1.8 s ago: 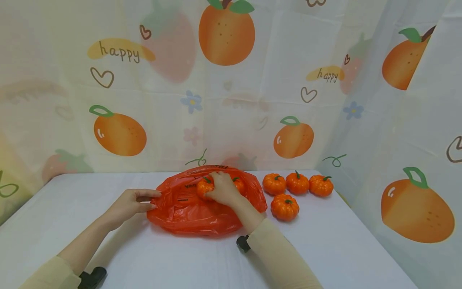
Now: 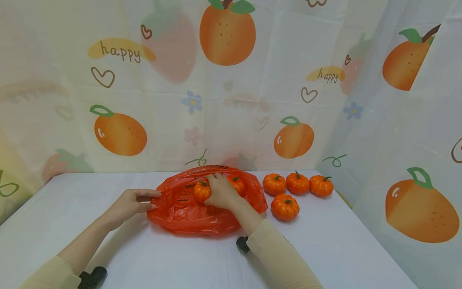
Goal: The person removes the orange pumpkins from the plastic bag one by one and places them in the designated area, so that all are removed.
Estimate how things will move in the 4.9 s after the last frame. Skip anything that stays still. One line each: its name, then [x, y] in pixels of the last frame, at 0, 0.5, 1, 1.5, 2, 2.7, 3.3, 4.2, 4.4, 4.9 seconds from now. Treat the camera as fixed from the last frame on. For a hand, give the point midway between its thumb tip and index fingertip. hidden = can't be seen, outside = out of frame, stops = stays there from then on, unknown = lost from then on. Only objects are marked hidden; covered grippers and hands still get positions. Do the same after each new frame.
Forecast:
small orange pumpkin: [203, 191] [203, 189] [205, 189] [208, 191] [214, 190] [226, 186] [237, 180] [261, 178] [267, 178] [278, 179]
right hand: [201, 189] [201, 187] [203, 187] [207, 188] [212, 188] [223, 185] [234, 180] [258, 176] [263, 175] [274, 177]

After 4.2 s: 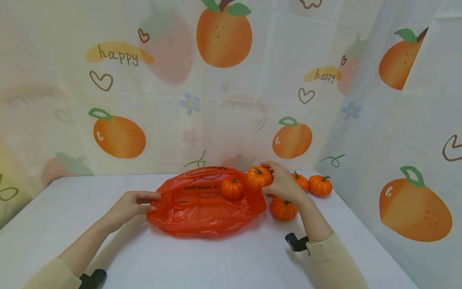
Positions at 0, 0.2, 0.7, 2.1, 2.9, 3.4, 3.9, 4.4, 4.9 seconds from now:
small orange pumpkin: [260, 178] [265, 179] [276, 179] [301, 186] [308, 195] [309, 203] stops
right hand: [256, 176] [262, 176] [273, 178] [294, 185] [304, 195] [306, 202] stops

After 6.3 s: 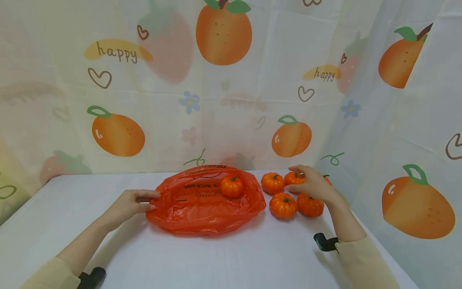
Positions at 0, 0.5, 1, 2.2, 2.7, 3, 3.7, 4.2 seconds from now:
right hand: [282, 178] [269, 173] [254, 174] [228, 180] [224, 180] [222, 180] [221, 183] [222, 184]

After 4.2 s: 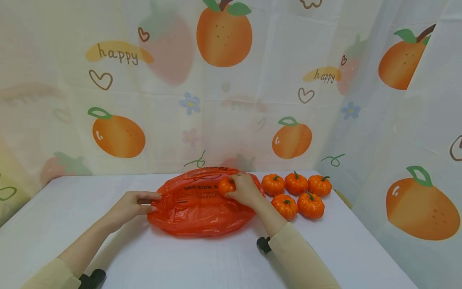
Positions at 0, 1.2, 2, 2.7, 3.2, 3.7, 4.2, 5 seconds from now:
small orange pumpkin: [229, 187] [225, 190] [220, 190] [227, 183] [236, 179] [247, 179] [260, 176] [278, 175]
right hand: [222, 186] [221, 189] [219, 188] [225, 182] [234, 178] [245, 178] [258, 176] [277, 174]

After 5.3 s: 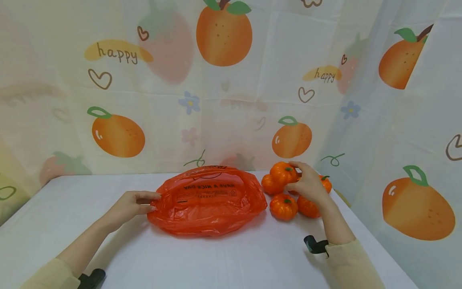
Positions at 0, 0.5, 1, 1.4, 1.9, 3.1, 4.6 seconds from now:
small orange pumpkin: [284, 174] [294, 176] [305, 178] [311, 181] [319, 184] [332, 192] [334, 204]
right hand: [282, 173] [293, 175] [304, 177] [310, 180] [317, 182] [332, 193] [333, 202]

